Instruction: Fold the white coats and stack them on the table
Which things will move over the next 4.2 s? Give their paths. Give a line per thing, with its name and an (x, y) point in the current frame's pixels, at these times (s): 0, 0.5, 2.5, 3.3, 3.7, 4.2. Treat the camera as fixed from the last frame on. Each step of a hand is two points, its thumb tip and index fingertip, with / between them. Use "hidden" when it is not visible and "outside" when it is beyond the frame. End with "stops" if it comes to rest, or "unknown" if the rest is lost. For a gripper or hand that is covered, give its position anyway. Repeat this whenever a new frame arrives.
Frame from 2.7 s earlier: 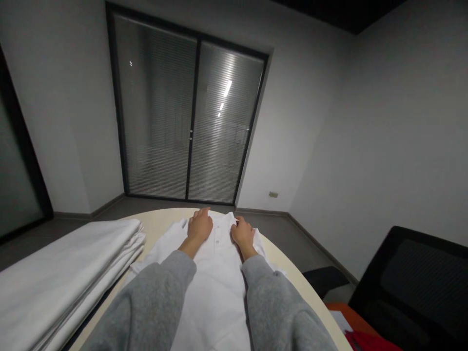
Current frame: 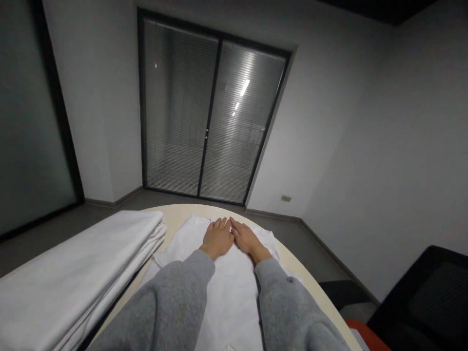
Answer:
white button-up coat: (228, 297) (228, 297) (228, 297) (214, 326) outside outside
right hand: (233, 230)/(228, 221) (231, 232)/(229, 223) outside/(238, 310) (296, 307)/(283, 298) (286, 312)/(277, 304) (282, 309)/(278, 294)

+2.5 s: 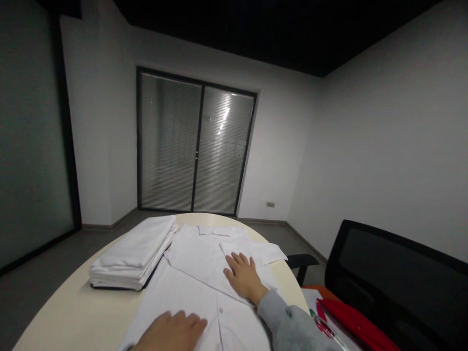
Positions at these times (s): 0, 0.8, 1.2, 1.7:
white button-up coat: (214, 297) (214, 289) (205, 293) (210, 299)
left hand: (190, 345)/(203, 330) (191, 215)/(193, 219) (173, 208)/(170, 201) (183, 232)/(181, 225)
right hand: (226, 271)/(226, 258) (255, 252)/(250, 252) (251, 257)/(248, 256) (248, 254)/(248, 251)

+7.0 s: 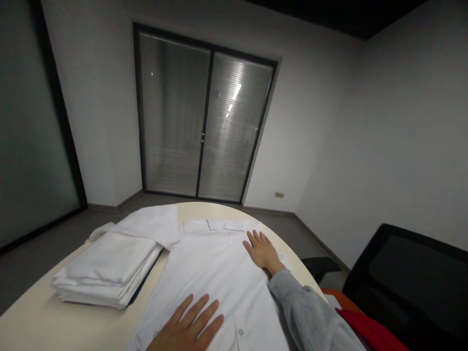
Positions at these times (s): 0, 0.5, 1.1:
left hand: (205, 342)/(227, 321) (181, 269)/(176, 251) (179, 229)/(175, 219)

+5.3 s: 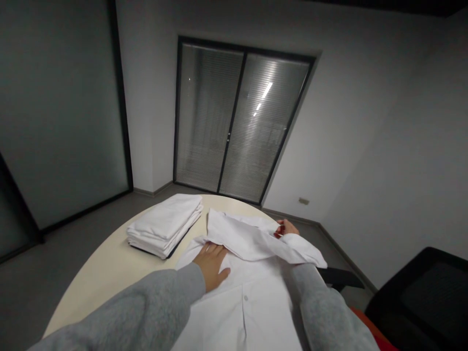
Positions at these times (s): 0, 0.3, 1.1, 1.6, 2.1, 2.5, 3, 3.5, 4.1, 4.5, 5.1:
white button-up coat: (238, 283) (240, 288) (241, 296) (238, 290) (239, 295) (239, 295) (239, 320) (238, 291) (233, 288) (232, 287) (231, 284)
left hand: (228, 271)/(231, 253) (231, 246)/(225, 237) (214, 221)/(216, 217) (218, 242)/(216, 240) (216, 240)/(211, 231) (215, 241)/(208, 231) (217, 277)/(212, 260) (222, 280)/(221, 266) (220, 277)/(219, 261) (199, 256)/(210, 242) (209, 267)/(213, 255)
right hand: (281, 219)/(275, 222) (299, 234)/(279, 241) (284, 266)/(279, 264) (287, 270)/(289, 267) (293, 278)/(290, 273) (293, 283)/(291, 275) (301, 305)/(294, 294) (205, 219)/(208, 218) (205, 212)/(208, 210) (206, 215)/(209, 214) (202, 215)/(206, 214)

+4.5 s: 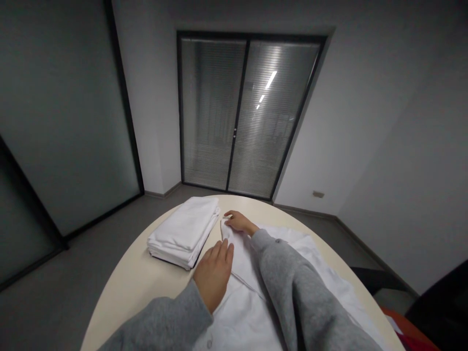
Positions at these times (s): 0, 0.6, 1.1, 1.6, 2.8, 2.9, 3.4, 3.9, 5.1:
white button-up coat: (262, 298) (261, 296) (258, 296) (258, 295) (269, 316) (269, 316) (280, 340) (278, 339) (266, 325)
left hand: (225, 267)/(234, 251) (238, 280)/(239, 266) (239, 282)/(236, 258) (242, 281)/(236, 255) (230, 267)/(235, 268) (232, 268)/(236, 268) (240, 312)/(246, 271) (240, 296)/(237, 263) (235, 283)/(225, 258)
right hand: (223, 219)/(226, 217) (220, 219)/(223, 218) (222, 215)/(225, 213) (223, 214)/(224, 213) (278, 243)/(275, 235) (306, 258)/(301, 253) (357, 324)/(361, 332) (379, 350)/(375, 350) (354, 334)/(347, 324)

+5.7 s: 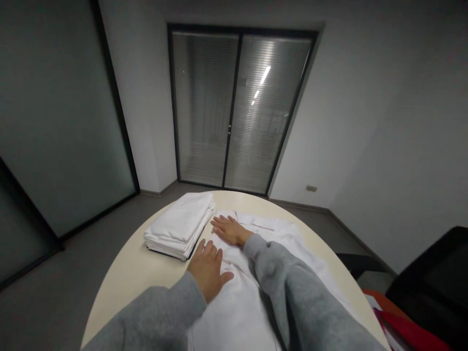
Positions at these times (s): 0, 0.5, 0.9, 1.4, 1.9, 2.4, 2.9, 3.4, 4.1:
white button-up coat: (254, 286) (254, 286) (254, 286) (254, 286) (254, 286) (254, 286) (262, 301) (267, 303) (268, 301)
left hand: (232, 273)/(221, 250) (232, 272)/(225, 247) (216, 270)/(223, 252) (192, 290)/(206, 278) (198, 289)/(192, 298) (219, 302)/(221, 289) (218, 308)/(223, 293) (215, 306)/(223, 292) (212, 306)/(221, 292)
right hand: (214, 229)/(211, 221) (213, 218)/(214, 210) (228, 251)/(226, 232) (298, 333)/(287, 293) (312, 346)/(301, 313) (339, 281)/(328, 261) (328, 267)/(317, 259) (311, 241)/(303, 235) (290, 236)/(293, 226)

